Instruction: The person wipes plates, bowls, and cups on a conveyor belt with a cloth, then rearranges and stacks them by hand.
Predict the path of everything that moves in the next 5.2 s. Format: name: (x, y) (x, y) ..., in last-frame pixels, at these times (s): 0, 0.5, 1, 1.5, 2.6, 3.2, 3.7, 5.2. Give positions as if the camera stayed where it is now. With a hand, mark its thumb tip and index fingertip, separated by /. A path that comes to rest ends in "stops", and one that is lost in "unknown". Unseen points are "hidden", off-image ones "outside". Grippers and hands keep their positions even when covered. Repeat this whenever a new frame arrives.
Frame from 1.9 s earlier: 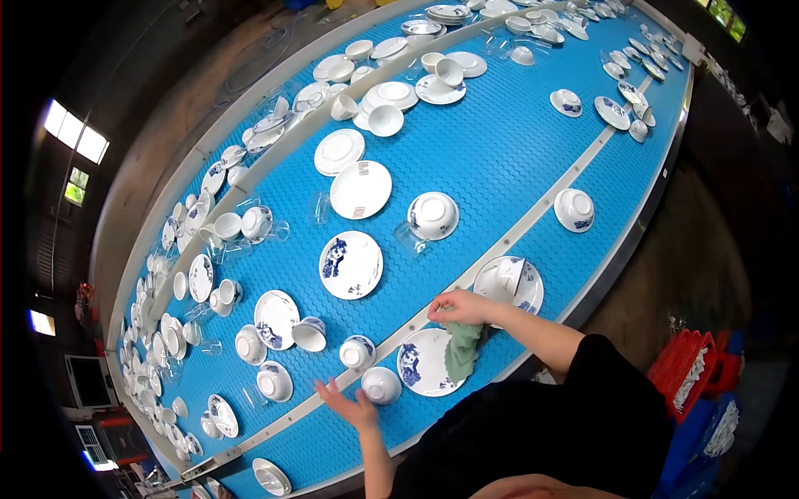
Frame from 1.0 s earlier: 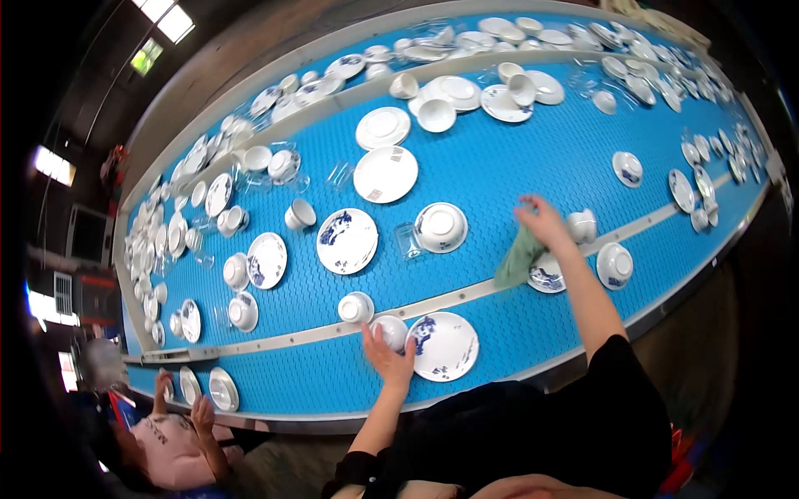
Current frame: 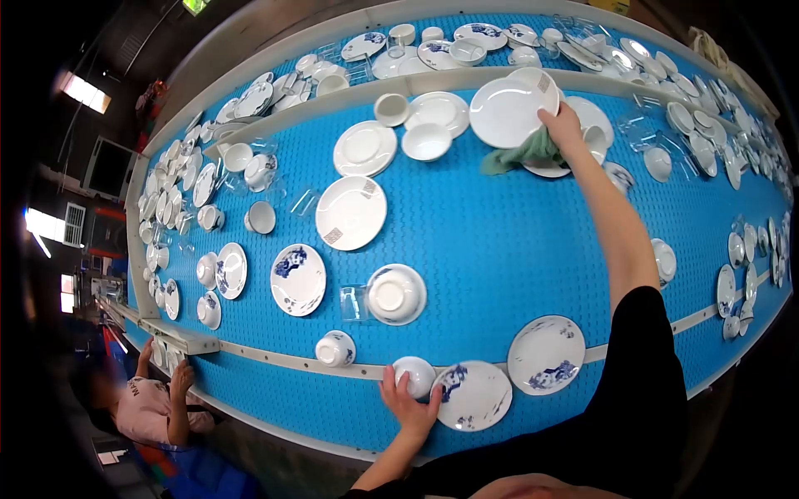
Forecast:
green cloth: (522, 155) (625, 323) (666, 326) (688, 168) (717, 252) (721, 265) (729, 205) (736, 207)
small porcelain bowl: (412, 377) (431, 329) (431, 329) (431, 329) (431, 329) (431, 329) (431, 329) hidden
blue-patterned plate: (472, 395) (485, 313) stops
plain white plate: (506, 112) (557, 289) (481, 414) (511, 428) (519, 408) stops
white plate with QR codes: (537, 90) (595, 240) (637, 284) (628, 292) stops
white bowl: hidden (682, 123) (682, 123) (677, 119) (651, 319) (640, 388) (682, 367) (682, 367)
small white bowl: hidden hidden (721, 136) (692, 119) (706, 219) (710, 207) stops
clear glass: hidden hidden hidden hidden (699, 186) (709, 254) (676, 380) (685, 369)
white bowl: hidden hidden hidden (713, 136) (713, 136) (713, 136) (713, 136) (738, 297)
clear glass: hidden hidden hidden hidden hidden hidden (728, 164) (734, 188)
left hand: (438, 387)/(406, 374) (517, 359)/(486, 335) (512, 422)/(504, 411) (584, 396)/(578, 380) (664, 332)/(671, 302) (682, 372)/(657, 371) (682, 383)/(673, 382) (750, 293)/(742, 283)
right hand: (540, 110)/(545, 103) (617, 285)/(616, 263) (671, 277)/(665, 270) (684, 131)/(684, 121) (707, 225)/(703, 210) (717, 267)/(705, 244) (731, 182)/(729, 165) (736, 187)/(734, 180)

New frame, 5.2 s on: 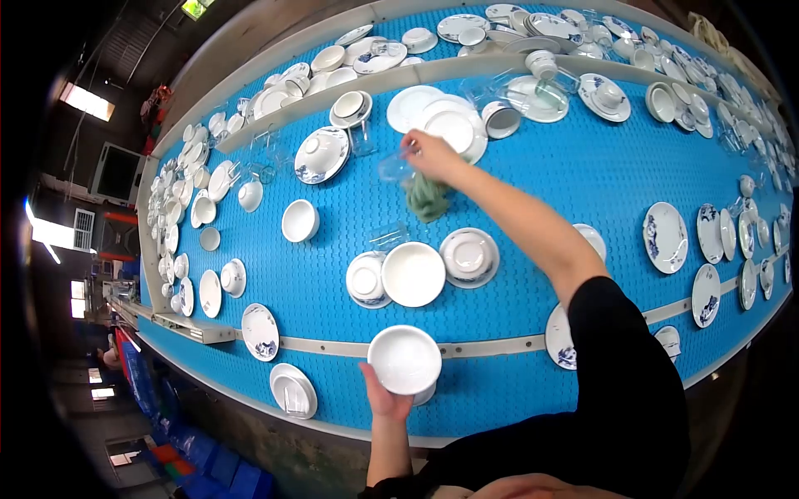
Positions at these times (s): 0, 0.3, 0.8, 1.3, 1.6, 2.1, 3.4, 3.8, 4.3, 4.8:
green cloth: (427, 197) (531, 283) (604, 385) (612, 363) (629, 360) (654, 342) (718, 384) (732, 358) (752, 322) (760, 315)
white bowl: (404, 359) (452, 331) (539, 354) (625, 304) (653, 304) (667, 279) (644, 371) stops
clear glass: (397, 167) (466, 330) (547, 359) (629, 309) (654, 306) (671, 283) (649, 374) stops
plain white plate: (451, 130) (451, 130) (451, 130) (443, 134) (456, 122) (597, 262) (633, 366) stops
white plate with QR codes: (457, 140) (457, 140) (457, 140) (452, 145) (462, 139) (602, 283) (655, 323) (641, 243) (663, 233) (663, 233)
small porcelain cup: hidden hidden (691, 344) (691, 344) (691, 344) (691, 344) (691, 344) (691, 344) (758, 267) (748, 270)
left hand: (358, 363)/(391, 339) (425, 336)/(456, 318) (547, 341)/(548, 330) (431, 131)/(400, 138) (451, 123)/(442, 116) (605, 318)/(620, 311) (631, 364)/(630, 324) (634, 286)/(611, 249) (717, 206)/(710, 180) (723, 214)/(716, 202)
right hand: (410, 161)/(403, 151) (495, 341)/(479, 335) (586, 354)/(575, 338) (646, 309)/(637, 304) (667, 304)/(659, 299) (690, 287)/(681, 285) (713, 377)/(707, 356) (735, 338)/(732, 318) (754, 283)/(753, 271) (760, 279)/(758, 272)

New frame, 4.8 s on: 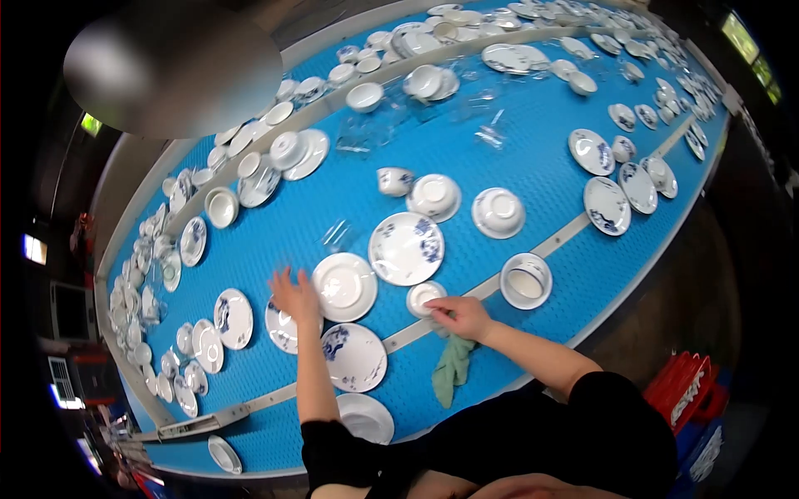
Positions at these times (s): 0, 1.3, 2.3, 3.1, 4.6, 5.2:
green cloth: (452, 366) (652, 263) (690, 196) (698, 179) (723, 160) (732, 104)
blue-patterned plate: (607, 205) (493, 292) (591, 236) (603, 172) stops
blue-patterned plate: (638, 187) (638, 187) (654, 168) (686, 136) (704, 134) (714, 135)
left hand: (305, 275)/(290, 270) (577, 294)/(541, 268) (650, 208)/(634, 191) (684, 226)/(673, 222) (708, 195)/(699, 194) (712, 184)/(707, 191)
right hand: (437, 313)/(430, 303) (658, 232)/(653, 225) (685, 175)/(673, 166) (688, 161)/(680, 156) (720, 140)/(717, 144) (726, 96)/(720, 95)

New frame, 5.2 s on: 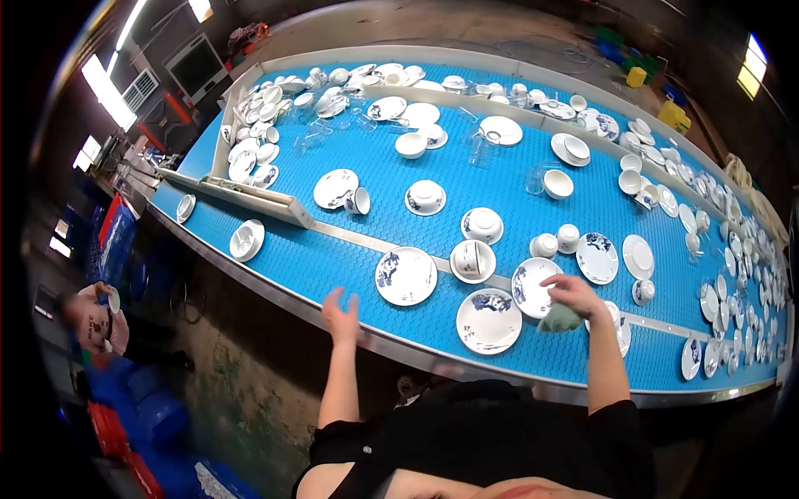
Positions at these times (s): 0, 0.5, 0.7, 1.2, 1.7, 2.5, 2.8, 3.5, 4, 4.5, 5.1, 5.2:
green cloth: (561, 318) (581, 237) (574, 237) (555, 191) (586, 230) (649, 387) (654, 400) (673, 402) (731, 336) (723, 288) stops
blue-patterned plate: (406, 276) (388, 300) (383, 303) (412, 300) (453, 288) (453, 288) (462, 293) (532, 349) (576, 360) (635, 373) (649, 382) (649, 382)
blue-patterned plate: (488, 321) (488, 321) (488, 321) (488, 321) (503, 329) (527, 350) (552, 357) (630, 377) (656, 379) (694, 387) (720, 382) (720, 382)
plain white plate: (571, 150) (571, 150) (571, 150) (539, 138) (555, 214) (298, 244) (298, 244) (298, 244) hidden hidden hidden hidden
plain white plate: hidden hidden hidden hidden hidden hidden (738, 264) (738, 264) (738, 264) (732, 261) (715, 281) (711, 282)
left hand: (352, 298)/(340, 292) (424, 317)/(409, 296) (443, 323)/(426, 299) (462, 318)/(438, 291) (516, 311)/(494, 285) (459, 300)/(439, 288) (561, 357)/(537, 315) (631, 389)/(616, 358) (654, 392)/(645, 366) (690, 392)/(685, 370) (715, 371)/(711, 359) (714, 372)/(712, 359)
right hand: (548, 293)/(543, 285) (574, 213)/(576, 210) (568, 203)/(570, 200) (544, 154)/(546, 152) (586, 214)/(585, 208) (667, 369)/(668, 363) (667, 393)/(673, 376) (681, 385)/(684, 367) (738, 307)/(740, 300) (732, 267)/(736, 265) (726, 271)/(719, 264) (720, 276)/(714, 266)

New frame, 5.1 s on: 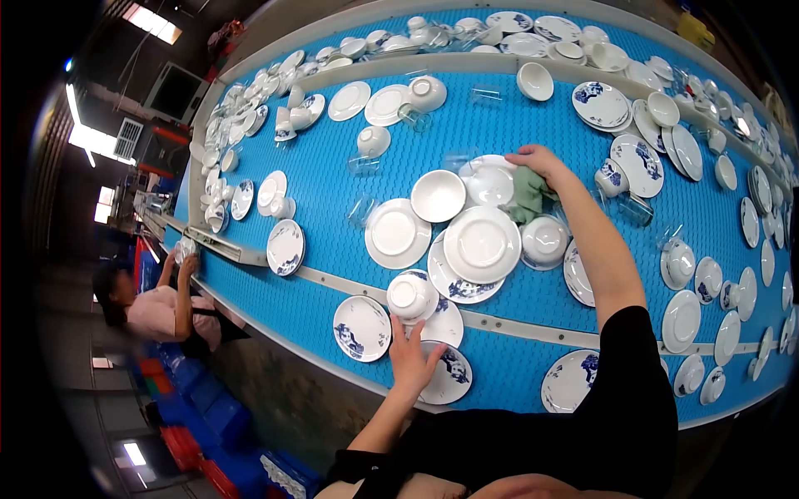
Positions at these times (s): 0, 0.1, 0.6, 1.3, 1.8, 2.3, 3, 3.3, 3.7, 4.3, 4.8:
green cloth: (529, 193) (521, 197) (521, 229) (617, 372) (635, 406) (685, 431) (697, 411) (708, 411) (743, 375) (753, 372) (760, 370)
blue-patterned plate: (362, 328) (362, 328) (362, 328) (362, 328) (362, 328) (362, 328) (362, 328) (362, 328) (455, 330) (632, 347) (688, 318)
blue-patterned plate: (439, 372) (445, 372) (464, 384) (483, 322) (556, 284) stops
plain white plate: (491, 183) (484, 186) (485, 206) (586, 361) (596, 412) (648, 413) (666, 386) (681, 381) (707, 380) (748, 339) (715, 389)
white ring-footed plate: (482, 243) (482, 243) (482, 243) (482, 243) (561, 404) (558, 390) (586, 374) (609, 328) (612, 307) stops
blue-patterned plate: (464, 271) (464, 271) (464, 271) (464, 271) (581, 399) (595, 395) (632, 375) (660, 323) (665, 311) stops
left hand: (443, 347)/(420, 323) (448, 347)/(426, 323) (457, 370)/(425, 339) (475, 323)/(439, 312) (573, 436)/(579, 399) (599, 433)/(598, 399) (632, 422)/(636, 386) (665, 371)/(663, 336) (595, 378)/(568, 378) (695, 392)/(690, 375) (726, 326)/(729, 315)
right hand: (505, 161)/(517, 150) (496, 173)/(508, 157) (504, 222)/(502, 185) (601, 376)/(597, 333) (617, 407)/(633, 391) (678, 432)/(679, 414) (694, 409)/(696, 406) (708, 404)/(711, 400) (736, 384)/(738, 381) (760, 364)/(762, 357) (764, 364)/(767, 354)

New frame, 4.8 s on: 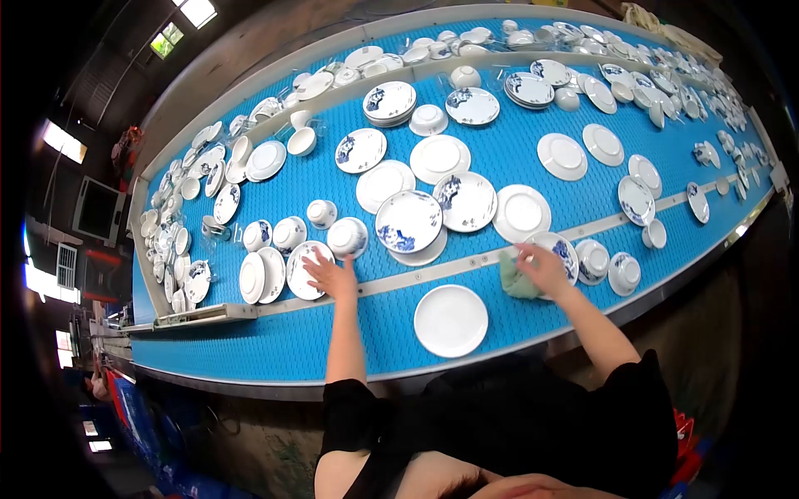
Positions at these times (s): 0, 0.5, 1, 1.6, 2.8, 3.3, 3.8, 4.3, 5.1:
green cloth: (517, 276) (488, 140) (491, 131) hidden (667, 255) (679, 249) (698, 240) (722, 235) (737, 215)
white bowl: (427, 120) (427, 120) (433, 121) (547, 202) hidden hidden hidden (589, 290) (589, 290)
clear glass: hidden (447, 82) (478, 88) (569, 173) hidden hidden hidden hidden hidden
clear glass: hidden hidden (502, 73) hidden hidden (509, 71) (671, 202) (708, 233) (737, 223)
left hand: (351, 257)/(315, 248) (430, 138)/(420, 115) (442, 126)/(419, 114) (516, 205)/(532, 186) (485, 103)/(474, 108) (482, 79)/(476, 85) (643, 194)/(625, 188) (684, 225)/(679, 230) (720, 217)/(716, 221)
right hand: (522, 264)/(518, 249) (459, 104)/(456, 93) (476, 105)/(479, 89) (573, 196)/(568, 168) (673, 244)/(673, 241) (684, 232)/(685, 233) (699, 225)/(700, 226) (722, 222)/(718, 222) (734, 200)/(732, 199)

